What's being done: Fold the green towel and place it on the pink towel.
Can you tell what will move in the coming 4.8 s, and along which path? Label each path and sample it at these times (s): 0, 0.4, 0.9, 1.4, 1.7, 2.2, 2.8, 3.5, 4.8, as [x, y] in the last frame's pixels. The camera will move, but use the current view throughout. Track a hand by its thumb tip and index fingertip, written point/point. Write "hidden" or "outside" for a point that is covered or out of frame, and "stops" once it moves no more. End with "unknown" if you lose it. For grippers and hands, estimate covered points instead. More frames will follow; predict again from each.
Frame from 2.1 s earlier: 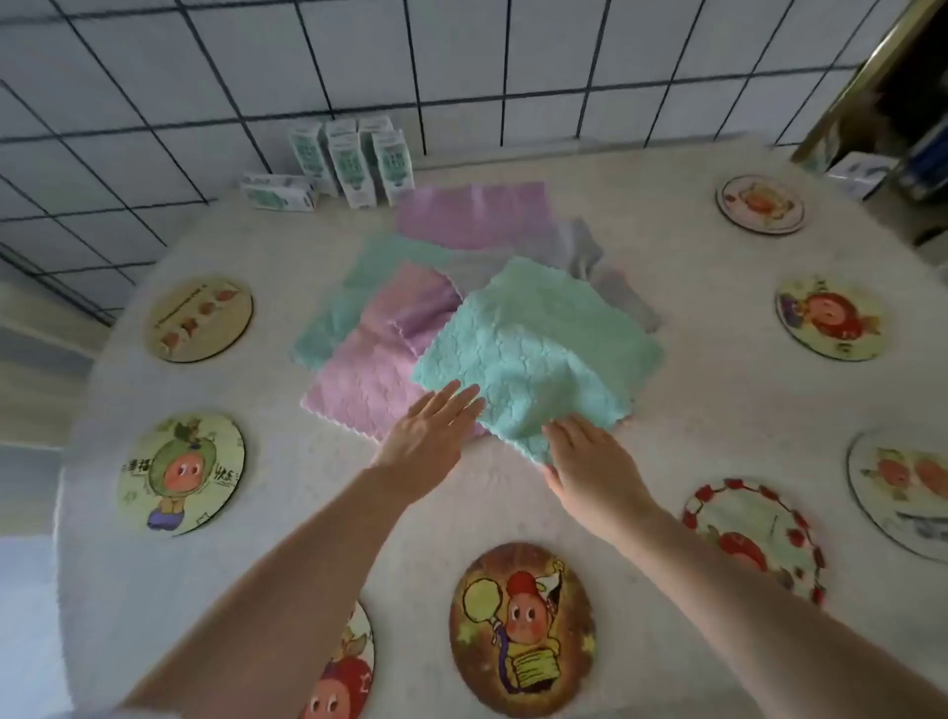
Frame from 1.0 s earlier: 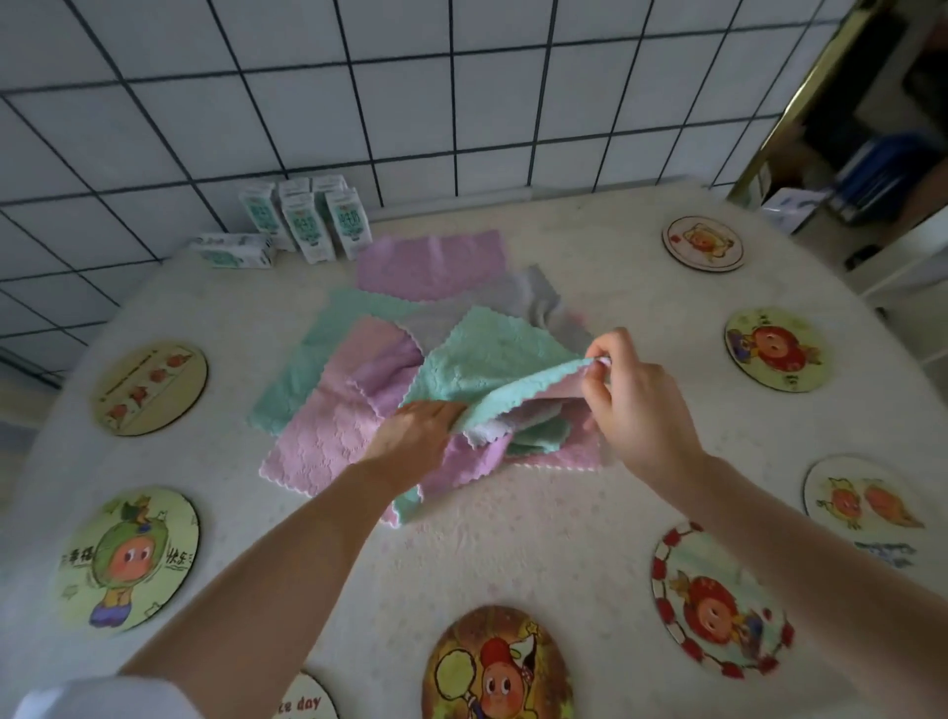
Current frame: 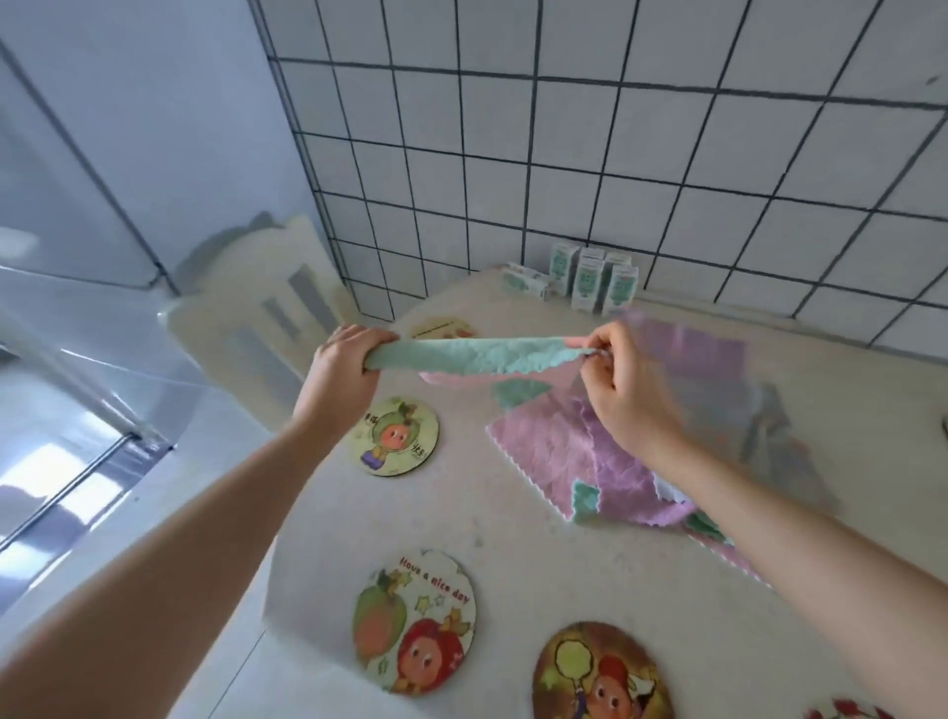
green and pink two-sided towel: [481, 357] [420, 535] [411, 563] [431, 540] [433, 537] [434, 532] [428, 532] [424, 535] [431, 539]
left hand: [365, 361]/[390, 334] [320, 597]/[345, 573] [309, 618]/[315, 617] [345, 515]/[350, 529] [350, 510]/[351, 529] [351, 499]/[354, 512] [345, 519]/[338, 501] [374, 630]/[375, 562] [435, 626]/[433, 553]
right hand: [587, 359]/[589, 357] [538, 601]/[505, 571] [528, 649]/[510, 632] [528, 527]/[532, 544] [531, 522]/[538, 547] [528, 514]/[534, 537] [520, 536]/[531, 518] [478, 632]/[453, 569] [500, 600]/[485, 604]

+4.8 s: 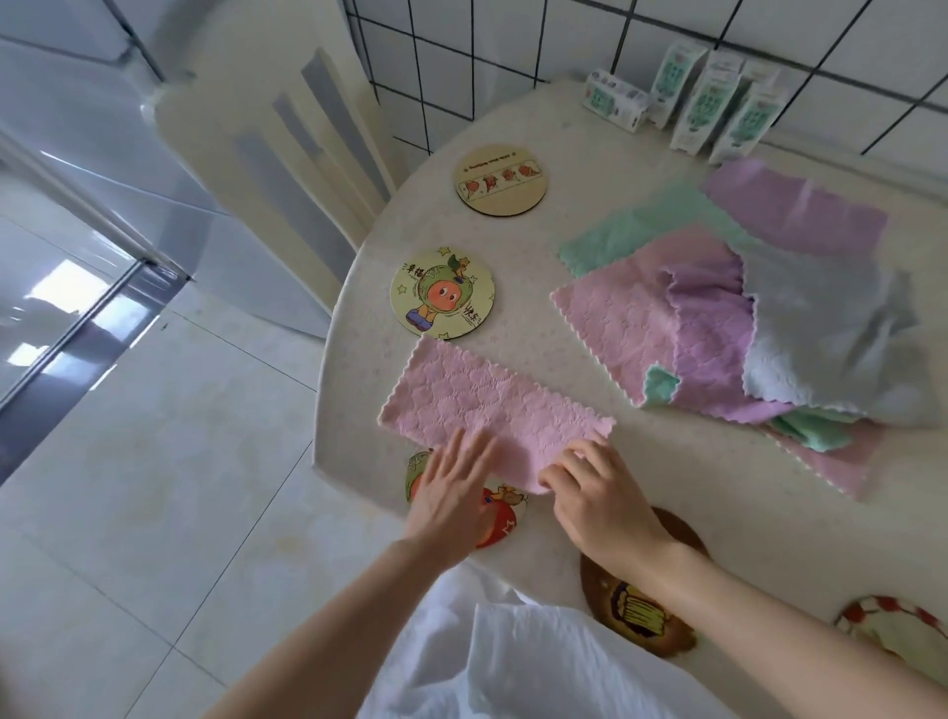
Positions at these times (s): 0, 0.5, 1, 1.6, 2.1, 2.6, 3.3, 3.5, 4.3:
green and pink two-sided towel: [496, 415] [503, 451] [473, 419] [468, 413] [472, 413] [470, 412] [476, 418] [475, 419] [499, 283]
left hand: [494, 494]/[495, 428] [494, 518]/[526, 480] [457, 446]/[462, 458] [420, 406]/[420, 405] [420, 400]/[422, 398] [426, 410]/[427, 389] [422, 410]/[427, 389] [416, 399]/[421, 393] [444, 295]/[446, 293]
right hand: [568, 482]/[552, 484] [575, 469]/[537, 453] [541, 440]/[541, 450] [504, 394]/[518, 399] [509, 382]/[523, 392] [508, 372]/[526, 371] [536, 430]/[546, 432] [529, 433]/[542, 433] [553, 313]/[553, 314]

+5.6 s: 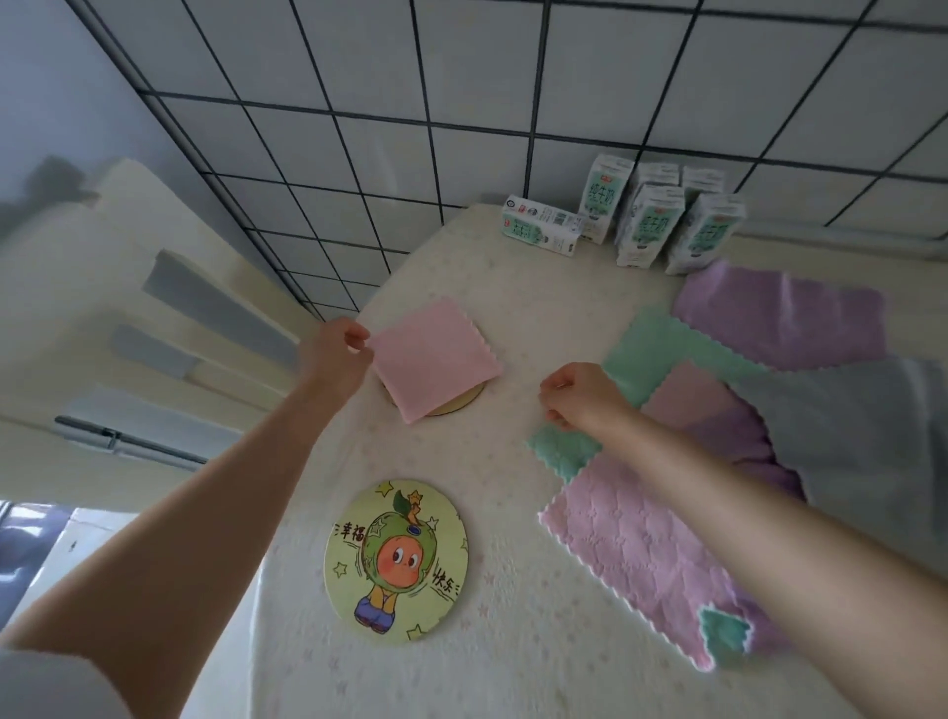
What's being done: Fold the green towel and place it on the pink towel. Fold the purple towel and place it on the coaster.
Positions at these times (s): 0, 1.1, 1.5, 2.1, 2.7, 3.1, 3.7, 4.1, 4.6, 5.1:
gray and purple two-sided towel: [867, 452] [847, 458] [857, 452] [847, 447] [621, 395] [481, 524] [510, 709] [517, 716] [510, 664] [511, 660]
left hand: [367, 348]/[365, 336] [792, 548]/[834, 550] [812, 541]/[855, 537] [805, 411]/[821, 404] [499, 392]/[511, 380] [294, 682]/[322, 651] outside outside [364, 718]/[364, 708] [372, 668]/[372, 669]
right hand: [542, 396]/[541, 394] [846, 665]/[872, 637] outside outside outside [709, 691]/[675, 647] outside outside [661, 679]/[654, 681] [642, 625]/[644, 638]

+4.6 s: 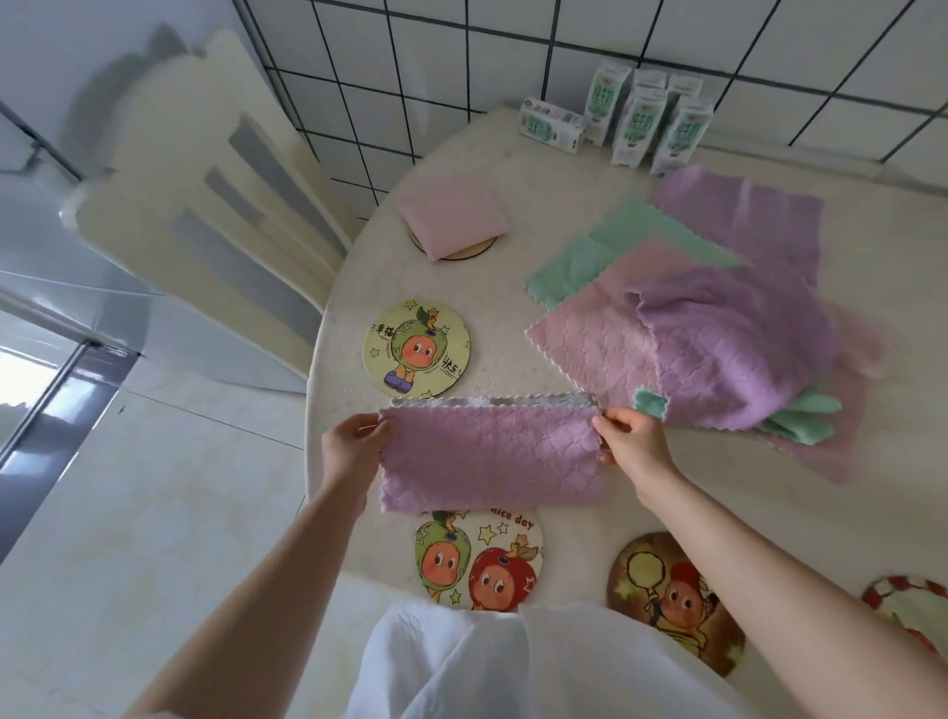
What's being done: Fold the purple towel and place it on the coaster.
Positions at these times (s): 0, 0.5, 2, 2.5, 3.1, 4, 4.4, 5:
gray and purple two-sided towel: [492, 457] [493, 449] [492, 448] [493, 447] [497, 464] [461, 495] [450, 488] [443, 482]
left hand: [390, 424]/[390, 419] [395, 410]/[395, 412] [477, 550]/[483, 488] [413, 553]/[403, 497] [415, 542]/[398, 487] [463, 575]/[473, 576] [424, 530]/[433, 527] [410, 504]/[424, 517]
right hand: [597, 420]/[592, 422] [590, 404]/[591, 412] [575, 544]/[537, 499] [609, 538]/[580, 508] [594, 525]/[567, 526] [575, 519]/[509, 510] [506, 474]/[516, 491] [492, 444]/[508, 465]

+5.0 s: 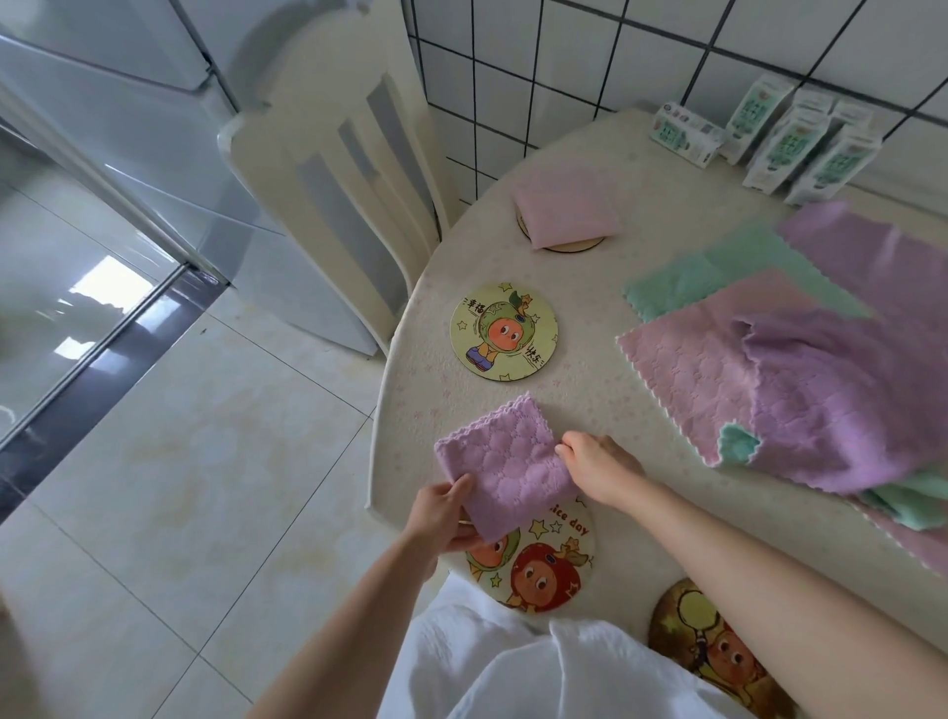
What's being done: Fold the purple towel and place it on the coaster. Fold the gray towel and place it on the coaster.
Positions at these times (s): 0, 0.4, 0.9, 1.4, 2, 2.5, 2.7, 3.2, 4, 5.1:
gray and purple two-sided towel: [507, 465] [504, 465] [510, 462] [512, 464] [509, 465] [509, 349] [503, 325] stops
left hand: [472, 478]/[481, 495] [460, 466]/[457, 474] [478, 469]/[468, 433] [463, 470]/[458, 442] [453, 450]/[455, 439] [455, 331]/[454, 328] [454, 302]/[452, 300] [449, 308]/[440, 304] [625, 381]/[635, 376] [752, 381]/[790, 388]
right hand: [563, 441]/[575, 466] [553, 446]/[569, 461] [543, 447]/[568, 454] [556, 470]/[582, 468] [559, 475]/[573, 485] [573, 374]/[569, 374] [563, 346]/[559, 344] [566, 360]/[562, 354] [768, 472]/[768, 473] [792, 444]/[791, 446]

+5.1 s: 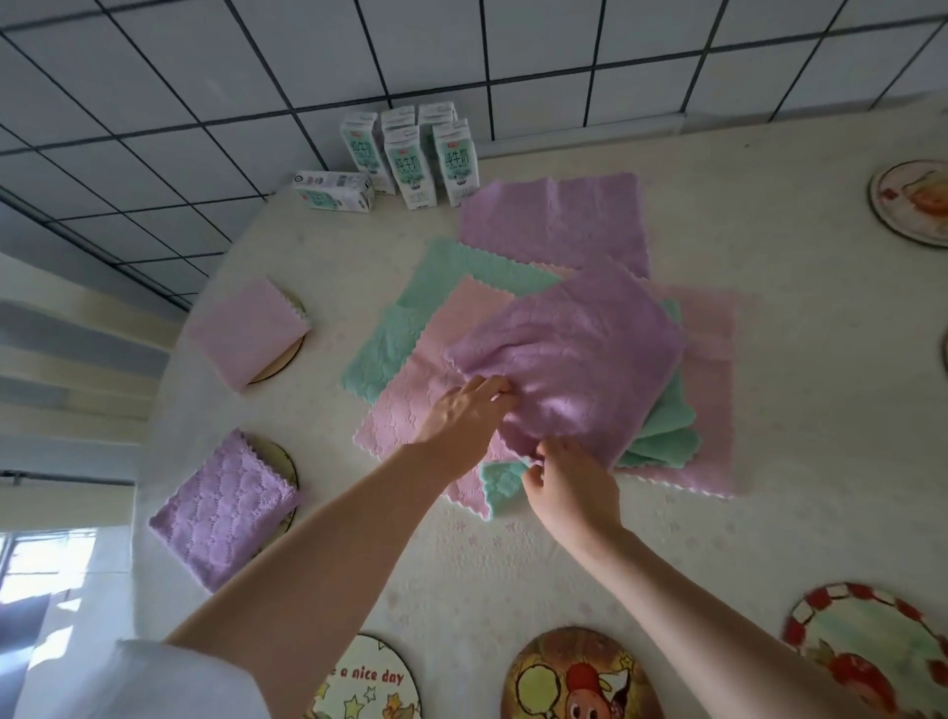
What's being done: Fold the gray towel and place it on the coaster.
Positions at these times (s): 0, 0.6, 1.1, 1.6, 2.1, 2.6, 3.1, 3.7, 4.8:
gray and purple two-sided towel: [570, 363] [556, 287] [387, 339] [364, 628] outside [430, 706] [435, 656] [434, 654] [411, 633]
left hand: [477, 417]/[513, 402] [431, 282]/[449, 286] [210, 362]/[219, 348] outside outside outside [294, 652]/[307, 644] [315, 630]/[308, 609] [368, 698]/[393, 664]
right hand: [537, 459]/[540, 459] [637, 275]/[633, 275] [529, 318]/[527, 313] [525, 664]/[519, 674] outside [556, 662]/[552, 666] [534, 567]/[538, 580] [514, 571]/[524, 554] [494, 628]/[482, 609]

